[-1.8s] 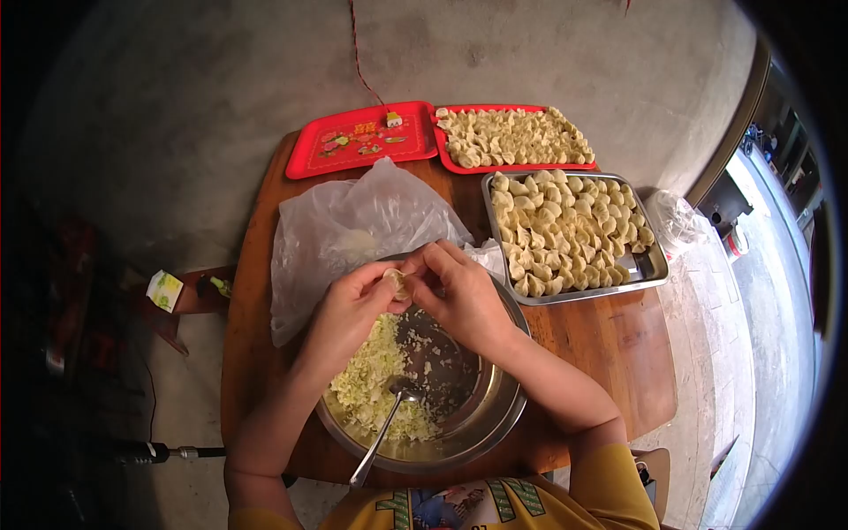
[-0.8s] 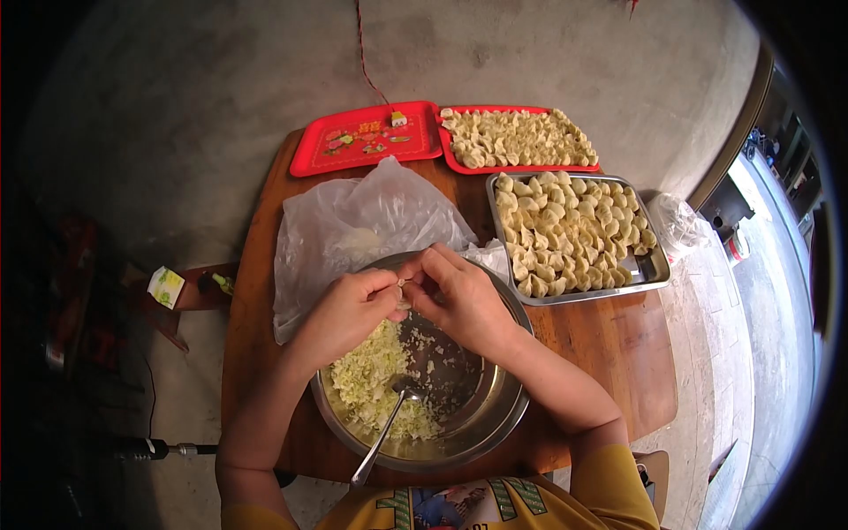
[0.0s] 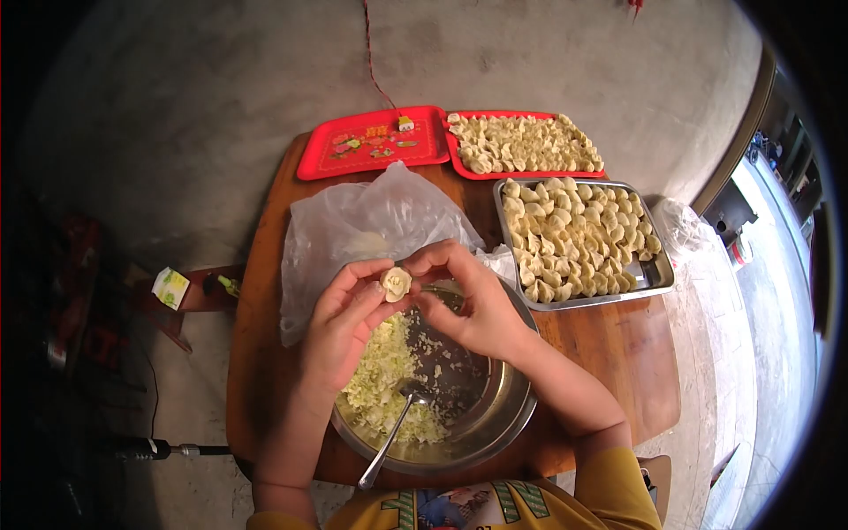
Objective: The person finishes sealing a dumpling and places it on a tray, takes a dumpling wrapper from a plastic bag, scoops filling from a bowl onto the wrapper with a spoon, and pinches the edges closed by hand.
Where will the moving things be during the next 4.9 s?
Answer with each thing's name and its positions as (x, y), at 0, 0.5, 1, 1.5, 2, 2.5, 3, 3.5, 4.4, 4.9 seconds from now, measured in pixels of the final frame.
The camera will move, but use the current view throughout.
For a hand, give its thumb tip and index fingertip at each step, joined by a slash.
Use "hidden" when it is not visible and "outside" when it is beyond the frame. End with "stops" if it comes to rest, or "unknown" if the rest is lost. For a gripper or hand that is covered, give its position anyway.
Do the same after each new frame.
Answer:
left hand: (378, 285)/(393, 266) (385, 287)/(393, 266) (386, 288)/(395, 267) (392, 291)/(402, 263) (393, 293)/(399, 265) (394, 292)/(399, 266) (398, 296)/(399, 268) stops
right hand: (421, 299)/(420, 268) (417, 303)/(419, 283) (415, 308)/(414, 287) (419, 299)/(420, 285) (419, 301)/(425, 284) (418, 301)/(424, 287) (420, 299)/(424, 283) (421, 303)/(420, 287) (427, 291)/(422, 275) (417, 302)/(417, 283)

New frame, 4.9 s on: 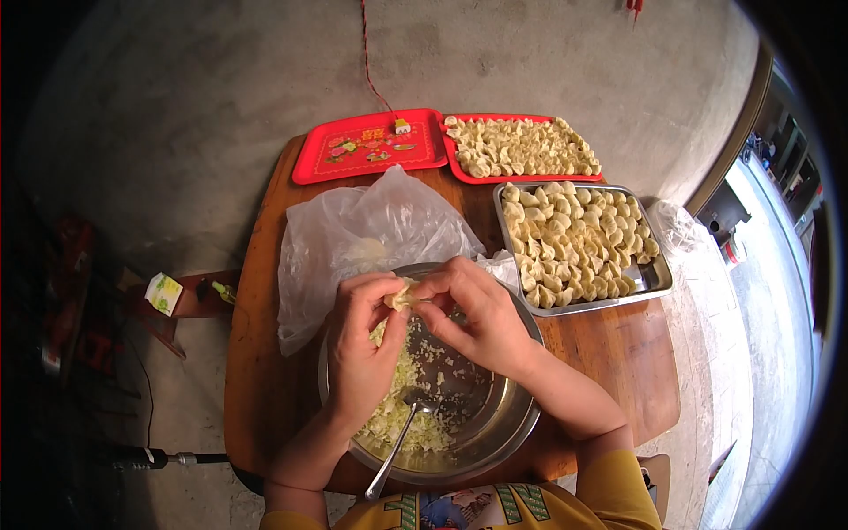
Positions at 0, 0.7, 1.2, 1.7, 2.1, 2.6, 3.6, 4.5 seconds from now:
left hand: (403, 309)/(397, 284) (403, 309)/(397, 284) (404, 308)/(396, 280) (410, 313)/(404, 285) (409, 310)/(405, 291) (409, 314)/(406, 301) (399, 320)/(397, 300) (405, 322)/(402, 305)
right hand: (424, 311)/(424, 293) (441, 298)/(442, 292) (429, 310)/(427, 280) (427, 311)/(429, 290) (427, 313)/(427, 293) (430, 315)/(427, 298) stops

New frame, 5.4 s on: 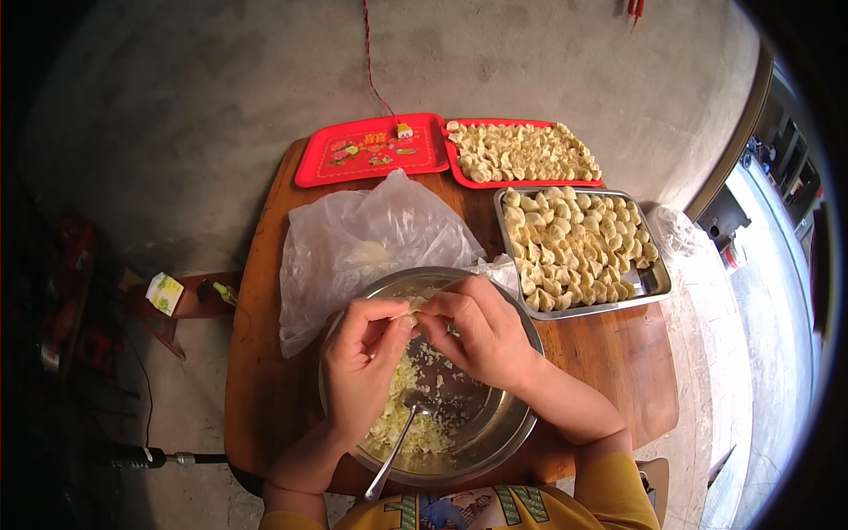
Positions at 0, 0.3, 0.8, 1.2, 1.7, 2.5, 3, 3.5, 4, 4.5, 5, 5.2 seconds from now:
left hand: (405, 322)/(402, 306) (409, 327)/(405, 313) (410, 329)/(399, 316) (397, 320)/(376, 286) (404, 323)/(393, 292) (405, 320)/(394, 295) (402, 321)/(402, 302) (400, 321)/(400, 310) (408, 325)/(403, 306) (402, 318)/(400, 300) (411, 326)/(410, 299) (410, 328)/(409, 292)
right hand: (428, 319)/(431, 302) (431, 322)/(431, 306) (434, 326)/(427, 311) (422, 327)/(433, 288) (426, 323)/(430, 302) (441, 318)/(447, 287) (438, 315)/(440, 287) (434, 323)/(437, 294) (427, 322)/(431, 293) (428, 321)/(433, 289) (423, 324)/(424, 292) (430, 315)/(432, 287)

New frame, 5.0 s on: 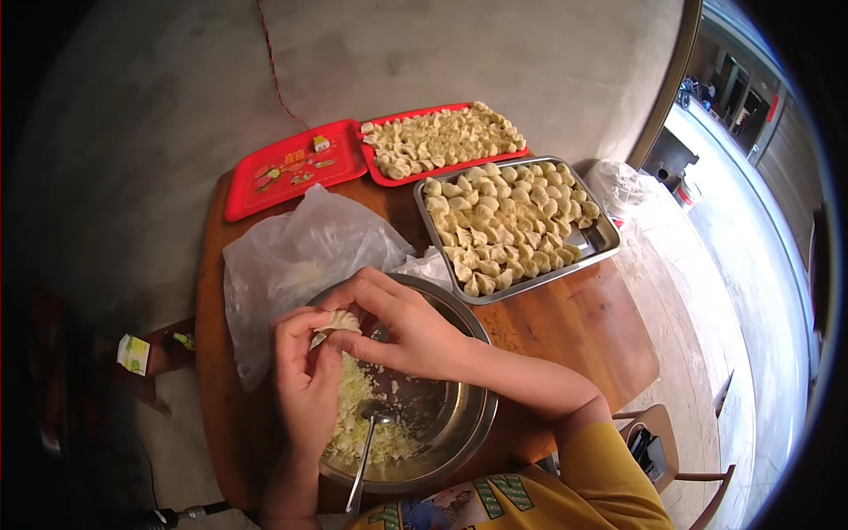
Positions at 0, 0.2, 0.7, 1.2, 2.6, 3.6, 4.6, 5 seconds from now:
hand-folded dumpling: (339, 325) (343, 321) (512, 218) (577, 237) (576, 231) hidden hidden hidden
left hand: (335, 342)/(325, 317) (335, 345)/(323, 310) (162, 488)/(180, 390) (137, 523)/(138, 475) (100, 489)/(99, 454) (102, 464)/(107, 438) (86, 459)/(92, 439) (78, 465)/(83, 444)
right hand: (342, 340)/(336, 308) (347, 329)/(343, 301) (508, 217)/(516, 212) (576, 233)/(584, 231) (577, 233)/(579, 225) (343, 358)/(324, 332) (343, 375)/(324, 352) (345, 378)/(326, 355)

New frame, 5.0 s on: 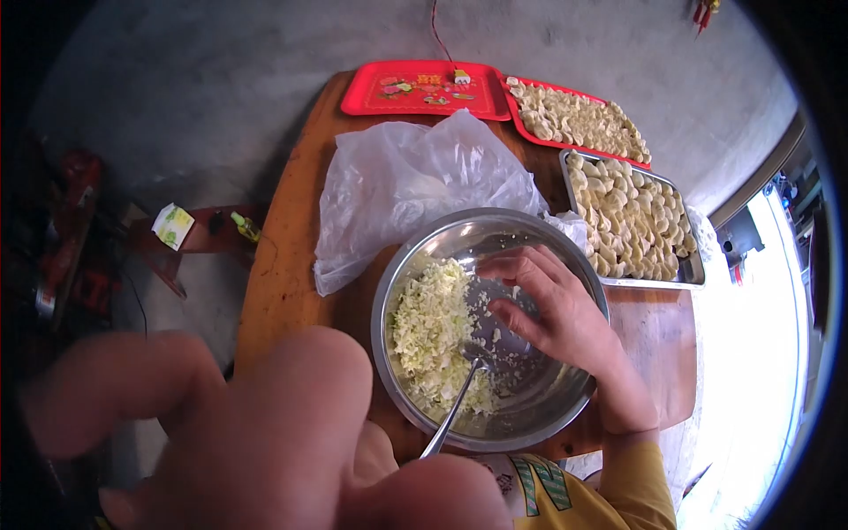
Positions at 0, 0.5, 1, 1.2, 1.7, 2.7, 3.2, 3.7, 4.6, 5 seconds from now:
left hand: (44, 353)/(75, 303) (99, 321)/(112, 216) (254, 171)/(294, 136) (267, 166)/(303, 139) (287, 168)/(316, 144) (89, 337)/(75, 337) (344, 210)/(350, 221) (386, 262)/(390, 225) (421, 209)/(417, 193) (427, 211)/(426, 196)
right hand: (499, 307)/(493, 274) (505, 304)/(501, 275) (502, 324)/(499, 299) (507, 333)/(508, 307) (504, 348)/(504, 320) (525, 316)/(527, 287) (505, 329)/(506, 304) stops

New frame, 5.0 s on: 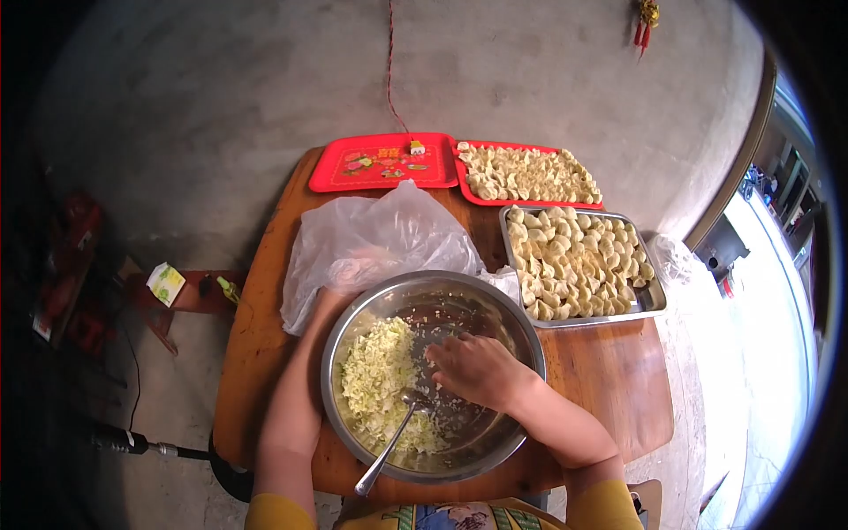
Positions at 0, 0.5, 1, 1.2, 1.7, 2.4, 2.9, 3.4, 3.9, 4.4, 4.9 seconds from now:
translucent white plastic bag: (376, 240) (374, 238) (362, 225) (366, 219) (365, 222) (367, 222) (368, 222) (369, 221) (368, 221) (361, 227) (354, 232)
round dumpling wrapper: hidden hidden (377, 259) (377, 259) (377, 259) (377, 259) (378, 262) (376, 262) (376, 257) (388, 244) (409, 294)
left hand: (380, 277)/(380, 263) (378, 260)/(382, 239) (369, 251)/(368, 241) (372, 259)/(369, 245) (370, 259)/(368, 252) (368, 254)/(367, 243) (372, 256)/(371, 242) (358, 253)/(361, 244) (357, 256)/(363, 247) (353, 266)/(354, 254) (295, 307)/(312, 294)
right hand: (437, 379)/(436, 354) (438, 377)/(433, 352) (391, 250)/(382, 246) (395, 246)/(389, 245) (390, 248)/(386, 249) (391, 245)/(382, 245) (390, 252)/(386, 246) (383, 257)/(385, 250) (376, 245)/(381, 242) (391, 226)/(391, 228) (429, 263)/(414, 264)

